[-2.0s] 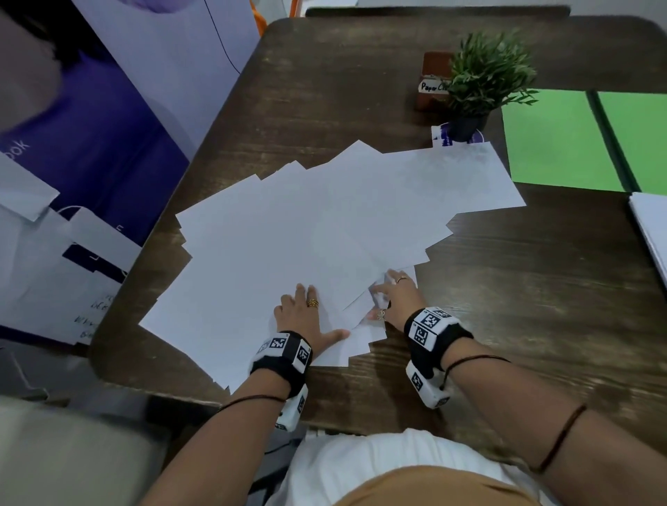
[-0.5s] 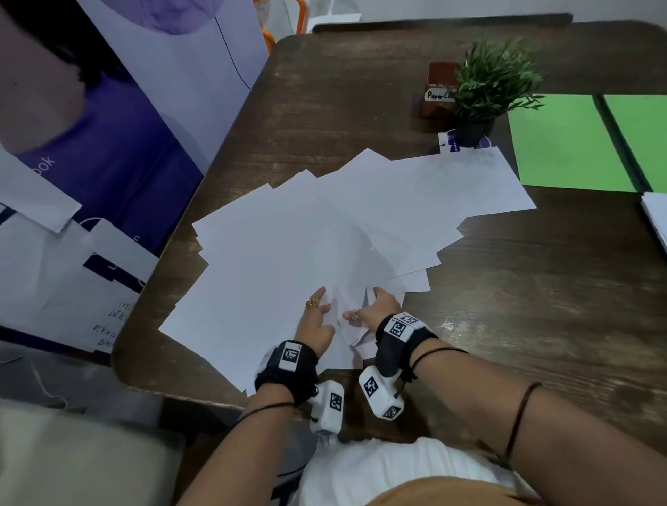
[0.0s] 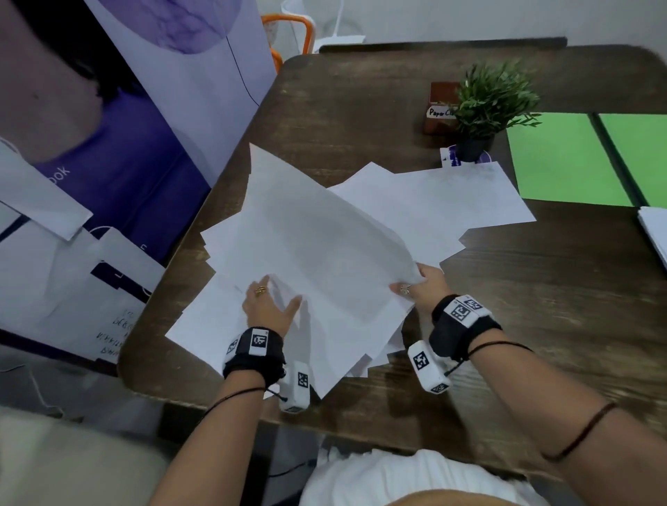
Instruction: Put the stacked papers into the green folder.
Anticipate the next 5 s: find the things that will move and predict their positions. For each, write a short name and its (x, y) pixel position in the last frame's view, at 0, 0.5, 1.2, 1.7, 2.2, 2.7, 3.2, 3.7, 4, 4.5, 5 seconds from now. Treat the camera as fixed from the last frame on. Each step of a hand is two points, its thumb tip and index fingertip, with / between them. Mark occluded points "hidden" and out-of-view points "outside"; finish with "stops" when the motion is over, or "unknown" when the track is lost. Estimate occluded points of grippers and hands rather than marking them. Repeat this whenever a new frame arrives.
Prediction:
bundle of white paper sheets: (325, 266) (369, 283) (384, 200) (397, 189) (389, 191) (384, 185) (374, 201) (374, 211) (385, 224) (410, 208) outside
left hand: (298, 295)/(265, 277) (343, 286)/(309, 298) (347, 229)/(333, 214) (338, 206)/(335, 207) (325, 189)/(313, 181) (315, 175)/(309, 168) (311, 215)/(311, 215) (325, 235)/(315, 227) (334, 240)/(322, 232) (365, 266)/(365, 253) (625, 269)/(598, 256)
right hand: (391, 289)/(395, 276) (413, 307)/(418, 298) (427, 228)/(440, 202) (448, 219)/(452, 202) (426, 197)/(428, 181) (416, 186)/(430, 161) (402, 232)/(425, 206) (394, 241)/(399, 223) (418, 241)/(423, 221) (464, 272)/(458, 254) outside

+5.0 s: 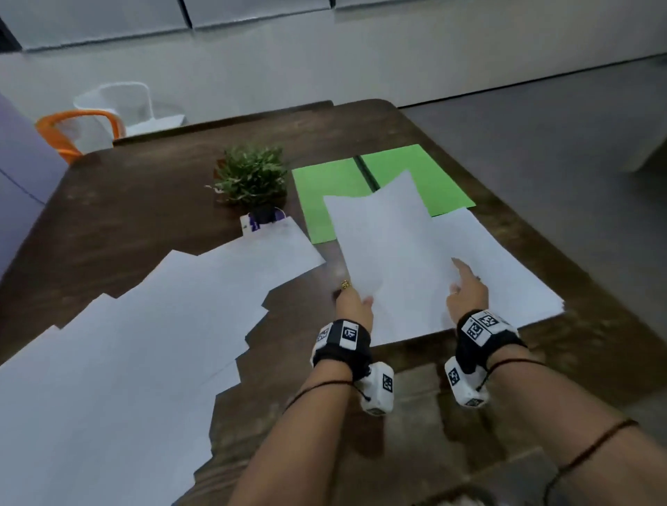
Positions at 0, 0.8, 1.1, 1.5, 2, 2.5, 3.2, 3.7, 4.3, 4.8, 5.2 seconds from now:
bundle of white paper sheets: (396, 261) (281, 303) stops
bundle of white paper sheets: hidden hidden hidden hidden (163, 388) (140, 396) (146, 405) (136, 363) (190, 402) (177, 414) (180, 412)
left hand: (367, 296)/(353, 289) (359, 315)/(333, 284) (218, 418)/(182, 393) (169, 464)/(114, 427) (172, 452)/(114, 420) (156, 458)/(118, 422) (96, 451)/(66, 444) (100, 397)/(80, 406) (133, 396)/(114, 402) (133, 433)/(55, 429) (115, 453)/(58, 431)
right hand: (463, 292)/(456, 260) (418, 297)/(410, 281) (319, 358)/(311, 335) (236, 383)/(251, 345) (212, 366)/(232, 349) (145, 414)/(170, 415) (203, 373)/(214, 371) (197, 339)/(205, 344) (255, 349)/(257, 361) (238, 331)/(253, 339) (256, 384)/(266, 375)

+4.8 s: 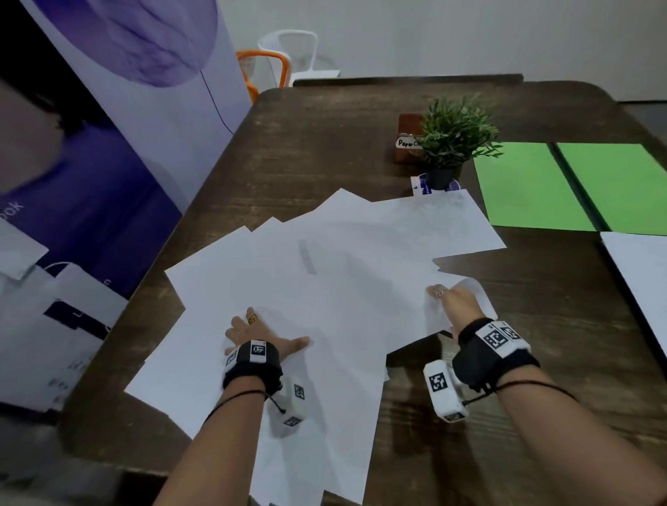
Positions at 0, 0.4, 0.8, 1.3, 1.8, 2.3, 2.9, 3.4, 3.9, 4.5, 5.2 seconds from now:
bundle of white paper sheets: (349, 339) (352, 337) (345, 325) (355, 319) (356, 332) (346, 325) (346, 322) (350, 240) (373, 243) (385, 249) (386, 259)
left hand: (309, 339)/(248, 310) (291, 350)/(249, 312) (296, 356)/(243, 303) (293, 350)/(243, 306) (273, 332)/(260, 327) (282, 285)/(275, 312) (303, 310)/(281, 313) (305, 256)/(301, 257) (325, 240)/(315, 233) (341, 243)/(325, 230) (333, 265)/(316, 252)
right hand: (428, 285)/(432, 299) (426, 342)/(439, 338) (402, 257)/(402, 244) (423, 322)/(429, 315) (427, 332)/(433, 329) (391, 337)/(395, 331) (392, 343)/(394, 346) (401, 254)/(422, 219) (425, 258)/(449, 225) (436, 248)/(442, 232) (441, 275)/(460, 241)

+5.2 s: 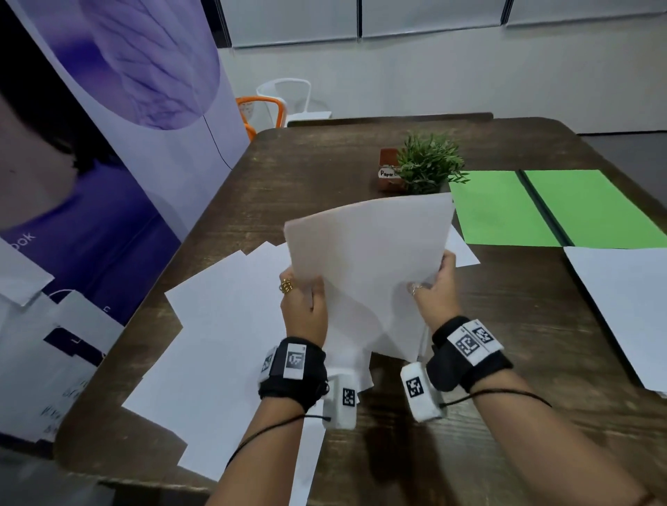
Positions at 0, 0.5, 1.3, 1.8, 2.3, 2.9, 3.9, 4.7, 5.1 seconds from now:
bundle of white paper sheets: (370, 276) (379, 275) (640, 311) stops
bundle of white paper sheets: hidden hidden hidden hidden hidden (320, 336) (355, 297) (390, 330) (412, 297)
left hand: (314, 276)/(299, 266) (350, 318)/(342, 314) (636, 322)/(614, 314) (500, 304)/(476, 274) (352, 428)/(308, 387) (316, 398)/(294, 373) (340, 290)/(378, 308) (369, 345)/(362, 323) (355, 293)/(331, 296)
right hand: (410, 283)/(425, 252) (431, 329)/(424, 307) outside (583, 310)/(571, 289) (386, 368)/(380, 335) (349, 367)/(362, 338) (379, 276)/(359, 298) (434, 346)/(437, 338) (480, 294)/(482, 288)

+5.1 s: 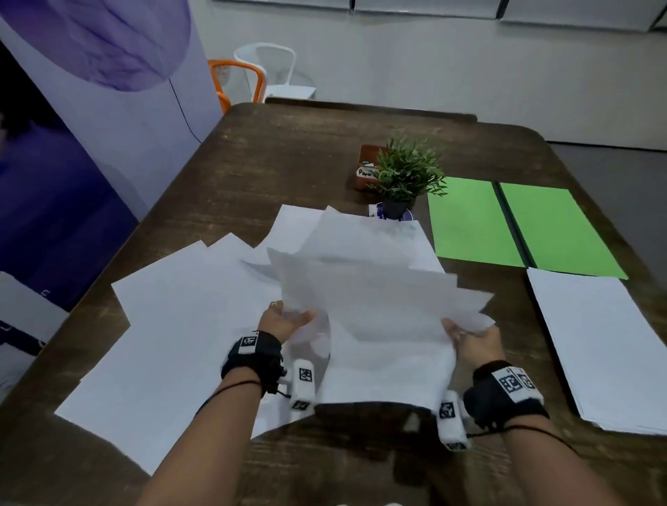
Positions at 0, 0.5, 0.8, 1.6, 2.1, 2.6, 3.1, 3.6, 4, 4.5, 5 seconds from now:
bundle of white paper sheets: (377, 318) (384, 334) (356, 379) (328, 370) (308, 370) (308, 355) (315, 343) (311, 264) (324, 250) (322, 267) (305, 288)
left hand: (320, 310)/(295, 307) (319, 307)/(317, 311) (304, 329)/(287, 325) (295, 327)/(276, 318) (264, 331)/(239, 326) (244, 330)/(222, 328) (267, 315)/(242, 321) (252, 276)/(250, 275) (242, 252)/(234, 239) (254, 262)/(237, 247) (249, 284)/(236, 271)
right hand: (444, 322)/(447, 315) (425, 354)/(433, 340) (416, 348)/(429, 341) (379, 295)/(381, 281) (358, 309)/(363, 279) (359, 286)/(357, 273) (288, 388)/(295, 392) (337, 271)/(348, 245) (341, 273)/(346, 254) (355, 274)/(360, 245) (347, 292)/(353, 274)

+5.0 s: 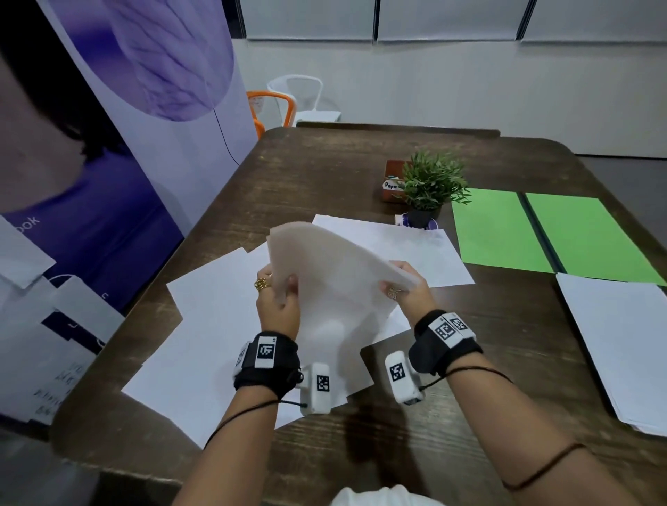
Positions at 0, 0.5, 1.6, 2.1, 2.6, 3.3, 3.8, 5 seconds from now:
bundle of white paper sheets: (336, 290) (351, 273) (350, 274) (442, 276) (608, 351) (616, 343) stops
loose white paper sheets: hidden hidden hidden (347, 275) (347, 275) (347, 275) (347, 275) (328, 292)
left hand: (294, 274)/(281, 265) (304, 266)/(303, 261) (305, 283)/(299, 272) (404, 283)/(396, 265) (591, 336)/(585, 327) (474, 328)/(461, 300) (340, 413)/(311, 350) (299, 374)/(312, 358)
right hand: (379, 286)/(384, 270) (375, 274)/(377, 256) (384, 295)/(384, 289) (510, 311)/(518, 293) outside (547, 332)/(537, 317) (388, 352)/(410, 322) (350, 341)/(354, 354)

